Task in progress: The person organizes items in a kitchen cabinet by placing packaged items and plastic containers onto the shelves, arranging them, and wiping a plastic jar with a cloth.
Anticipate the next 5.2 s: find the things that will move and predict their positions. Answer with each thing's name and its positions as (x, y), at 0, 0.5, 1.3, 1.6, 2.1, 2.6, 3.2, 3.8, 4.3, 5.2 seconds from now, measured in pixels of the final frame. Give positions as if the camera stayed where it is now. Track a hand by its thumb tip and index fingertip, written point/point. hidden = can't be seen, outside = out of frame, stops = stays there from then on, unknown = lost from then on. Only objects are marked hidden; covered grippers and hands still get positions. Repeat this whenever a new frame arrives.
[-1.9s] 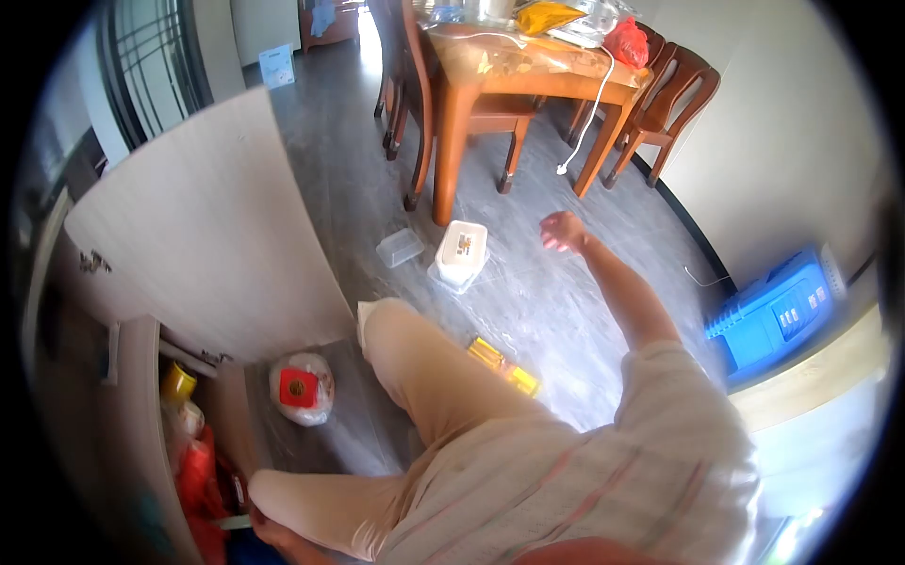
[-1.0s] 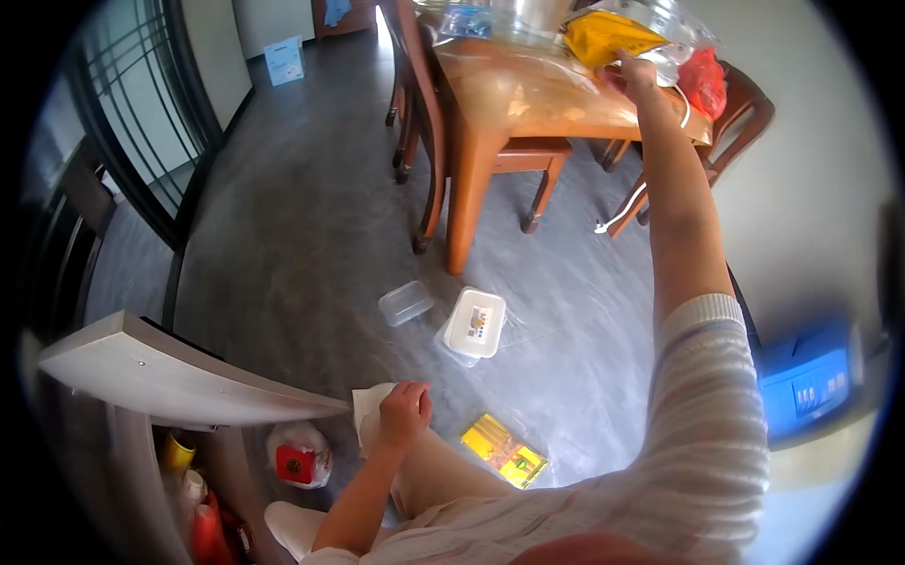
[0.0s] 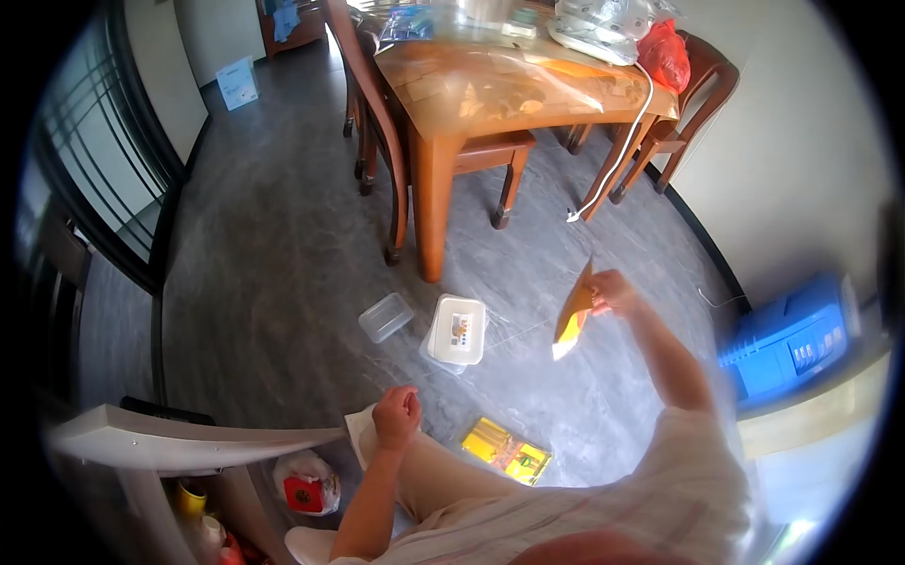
yellow food pouch: (574, 311) (539, 379) (539, 379) (539, 379) (539, 379) (539, 379) (539, 379) (539, 379) hidden hidden
plastic-wrapped electric cooker: (601, 25) (601, 25) (596, 7) (594, 1) (606, 10) (643, 40) (626, 385) outside hidden hidden
left hand: (411, 397)/(413, 391) (406, 391)/(407, 386) (394, 388)/(396, 384) (392, 393)/(392, 390) (394, 399)/(395, 396) (411, 411)/(411, 406) (517, 461)/(512, 405) outside unknown
right hand: (595, 277)/(590, 282) (611, 39)/(604, 44) (608, 35)/(612, 36) (608, 40)/(613, 38) (631, 52)/(624, 52) (668, 103)/(658, 97) (658, 398)/(640, 368) (566, 538)/(530, 524) outside outside

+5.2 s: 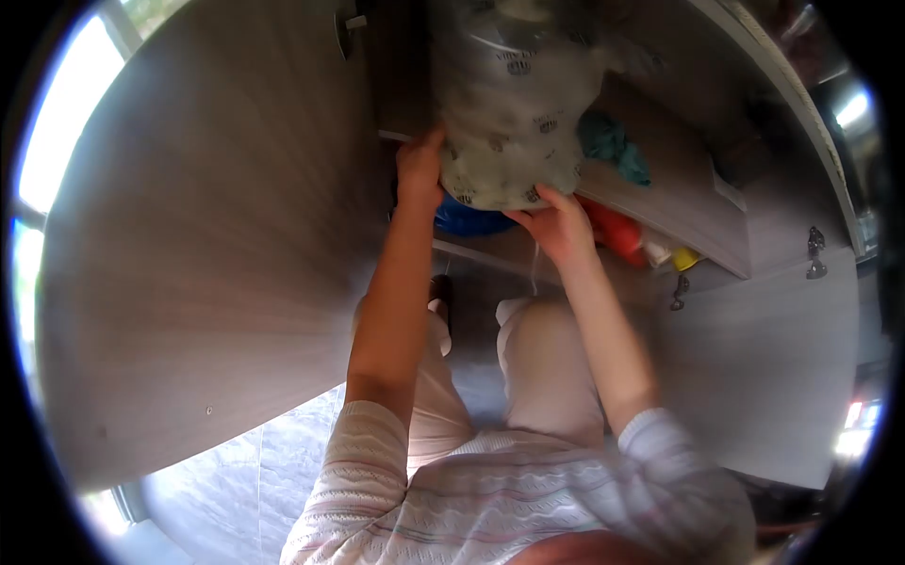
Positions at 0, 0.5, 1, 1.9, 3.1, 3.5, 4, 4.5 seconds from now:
plastic-wrapped electric cooker: (512, 99) (495, 111) (478, 114) (474, 97) (486, 66) (482, 99) (480, 75) (485, 63)
left hand: (439, 126)/(440, 123) (445, 164)/(442, 157) (415, 154)/(414, 148) (432, 153)/(424, 143) (408, 148)/(410, 143) (396, 126)/(413, 135) (409, 109)/(410, 116) (423, 109)/(400, 94)
right hand: (542, 184)/(533, 164) (521, 176)/(519, 159) (516, 216)/(522, 211) (541, 201)/(532, 183) (426, 204)/(420, 184) (432, 69)/(429, 62) outside outside

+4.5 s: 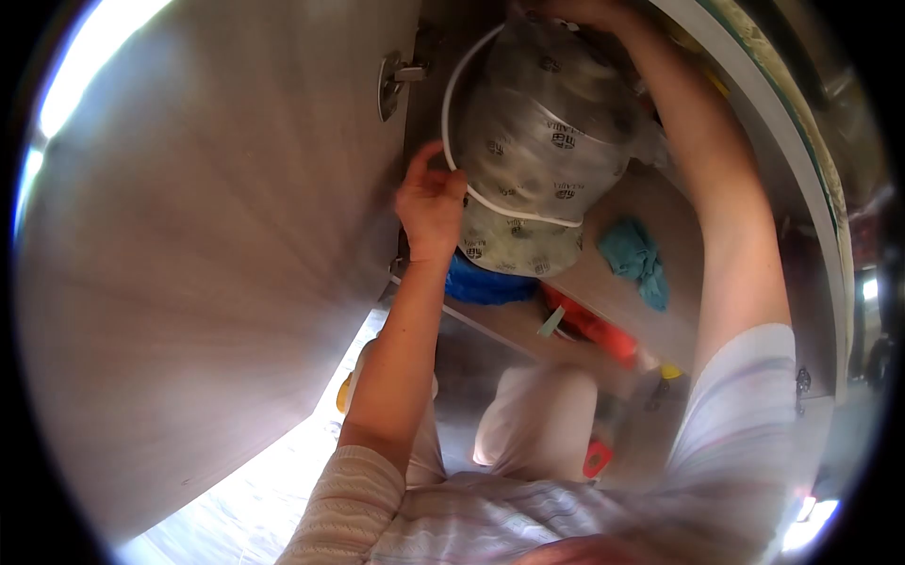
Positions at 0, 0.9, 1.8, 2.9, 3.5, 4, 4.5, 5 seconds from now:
plastic-wrapped electric cooker: (544, 148) (547, 166) (557, 145) (553, 141) (548, 138) (542, 137) (541, 154) (536, 152)
left hand: (462, 174)/(444, 148) (479, 200)/(459, 170) (463, 202)/(439, 173) (478, 222)/(452, 194) (476, 211)/(445, 189) (478, 208)/(446, 188) (476, 209)/(463, 191) (468, 202)/(456, 189)
right hand: (536, 23)/(539, 16) (592, 165)/(586, 158) (585, 193)/(589, 182) (579, 192)/(592, 176) (577, 186)/(600, 168) (566, 178)/(583, 164) (566, 181)/(587, 164) (563, 180)/(576, 167)

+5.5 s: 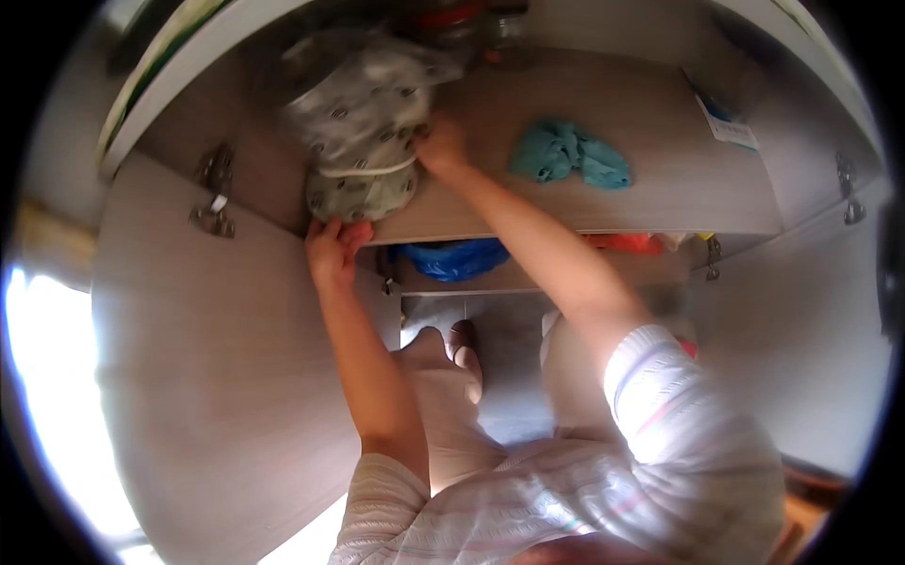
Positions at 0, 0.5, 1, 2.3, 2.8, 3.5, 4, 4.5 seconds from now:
plastic-wrapped electric cooker: (362, 124) (393, 110) (409, 109) (357, 128) (361, 131) (353, 129) (360, 118) (367, 118)
left hand: (337, 217)/(334, 206) (335, 216)/(337, 211) (333, 224)/(338, 216) (377, 198)/(380, 187) (381, 202)/(374, 201) (368, 207)/(383, 209) (391, 191)/(409, 195) (403, 184)/(421, 184)
right hand: (413, 135)/(429, 116) (415, 136)/(427, 119) (425, 148)/(432, 122) (458, 123)/(462, 107) (461, 118)/(462, 104) (448, 105)/(457, 97) (445, 77)/(455, 63) (462, 76)/(466, 51)

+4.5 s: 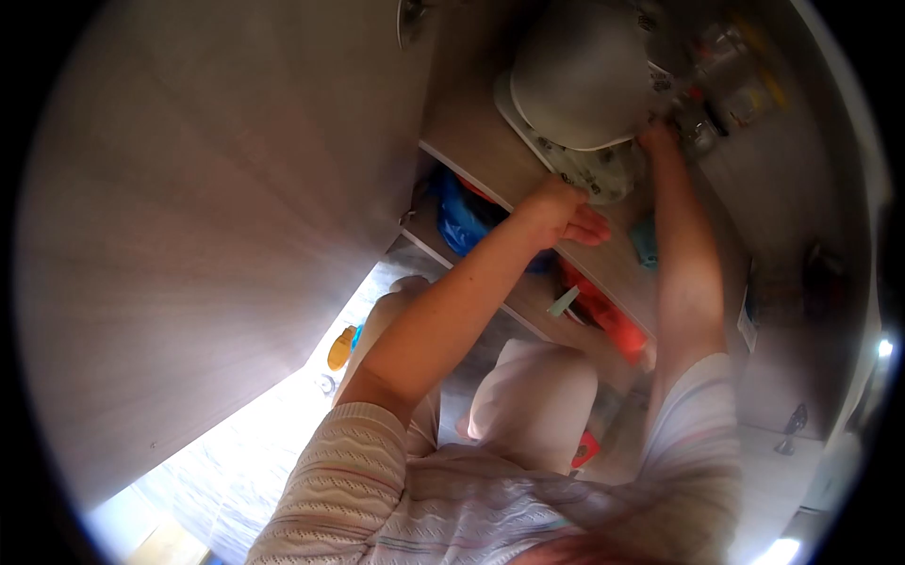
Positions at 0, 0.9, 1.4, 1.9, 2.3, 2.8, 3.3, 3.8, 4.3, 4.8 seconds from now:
plastic-wrapped electric cooker: (583, 88) (581, 74) (579, 72) (579, 85) (596, 142) stops
blue spray bottle with yellow trigger: (349, 343) (349, 343) (349, 343) (349, 343) (349, 343) (374, 368) (559, 336) (540, 147) (506, 120) (492, 141)
left hand: (586, 191)/(589, 200) (558, 166)/(558, 170) (550, 159)/(552, 162) (549, 163)/(548, 163) (406, 301)/(403, 264) (370, 354)/(376, 337) (633, 391)/(722, 349) (514, 224)/(510, 178) (507, 197)/(483, 141) (487, 232)/(472, 183)
right hand: (636, 119)/(654, 105) (614, 80)/(620, 71) (616, 98)/(621, 89) (637, 242)/(640, 222) (587, 375)/(584, 365) (580, 371)/(577, 360) (526, 320)/(550, 265) (521, 178)/(541, 149) (495, 159)/(532, 165) (550, 315)/(553, 288)

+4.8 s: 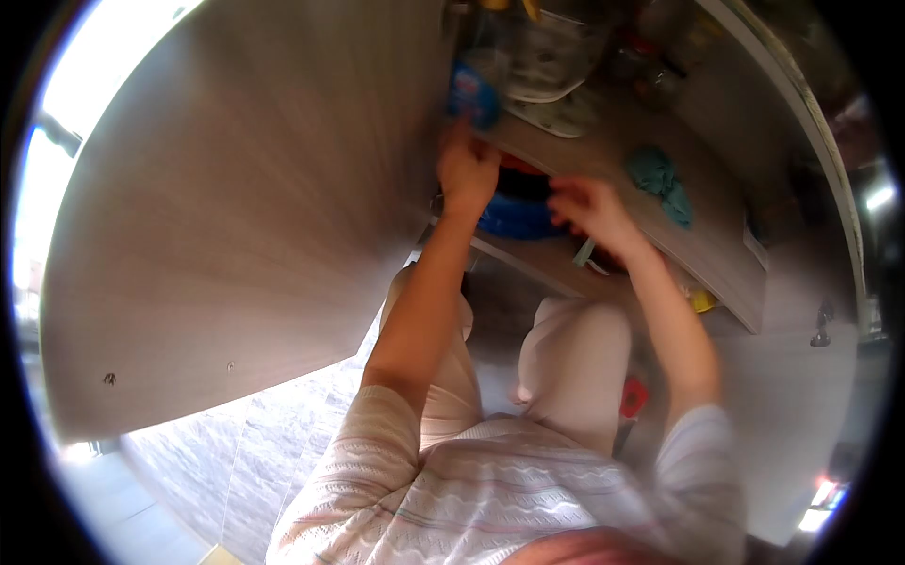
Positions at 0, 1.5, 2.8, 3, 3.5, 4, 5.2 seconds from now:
wood-grain cabinet door with black handle: (247, 219) (588, 266) (562, 233) (359, 256) (268, 211) stops
left hand: (488, 150)/(468, 114) (572, 432)/(574, 426) (590, 418)/(593, 419) (352, 425)/(346, 408) (194, 326)/(201, 294) (243, 352)/(249, 338) (641, 245)/(643, 246)
right hand: (557, 206)/(555, 189) (676, 393)/(677, 386) (670, 387)/(671, 379) (672, 382)/(669, 374) unknown

